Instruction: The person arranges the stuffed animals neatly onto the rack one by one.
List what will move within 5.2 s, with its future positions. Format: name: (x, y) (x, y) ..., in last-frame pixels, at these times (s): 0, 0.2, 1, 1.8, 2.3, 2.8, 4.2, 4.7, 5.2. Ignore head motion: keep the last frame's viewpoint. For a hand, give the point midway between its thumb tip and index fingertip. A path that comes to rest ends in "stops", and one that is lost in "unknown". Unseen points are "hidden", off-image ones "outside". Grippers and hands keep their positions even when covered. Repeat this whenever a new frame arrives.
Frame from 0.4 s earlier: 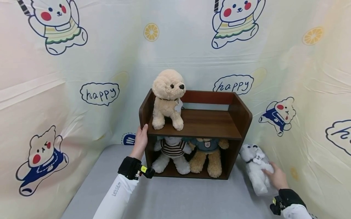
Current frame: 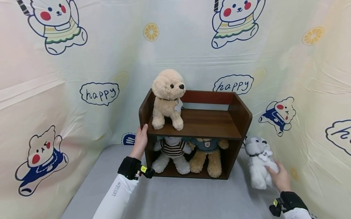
gray and white plush husky: (261, 162) (260, 161) (264, 157) (275, 150) (279, 145) (285, 139) (275, 122) (275, 118) (264, 112)
right hand: (267, 164) (268, 163) (274, 161) (283, 159) (288, 155) (295, 151) (284, 135) (284, 133) unknown

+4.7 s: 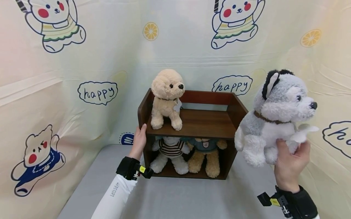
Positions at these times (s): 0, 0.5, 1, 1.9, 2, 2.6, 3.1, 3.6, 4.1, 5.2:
gray and white plush husky: (274, 119) (263, 113) (253, 107) (233, 106) (230, 106) (225, 107) (223, 107) (220, 107) (218, 104) (212, 102)

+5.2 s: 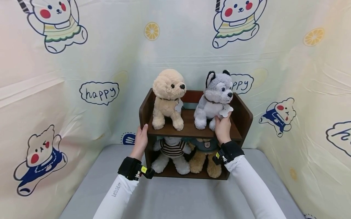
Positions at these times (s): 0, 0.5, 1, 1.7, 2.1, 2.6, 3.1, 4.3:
right hand: (217, 111) (216, 114) (216, 116) (215, 126) (214, 130) (212, 136) (216, 143) (225, 155)

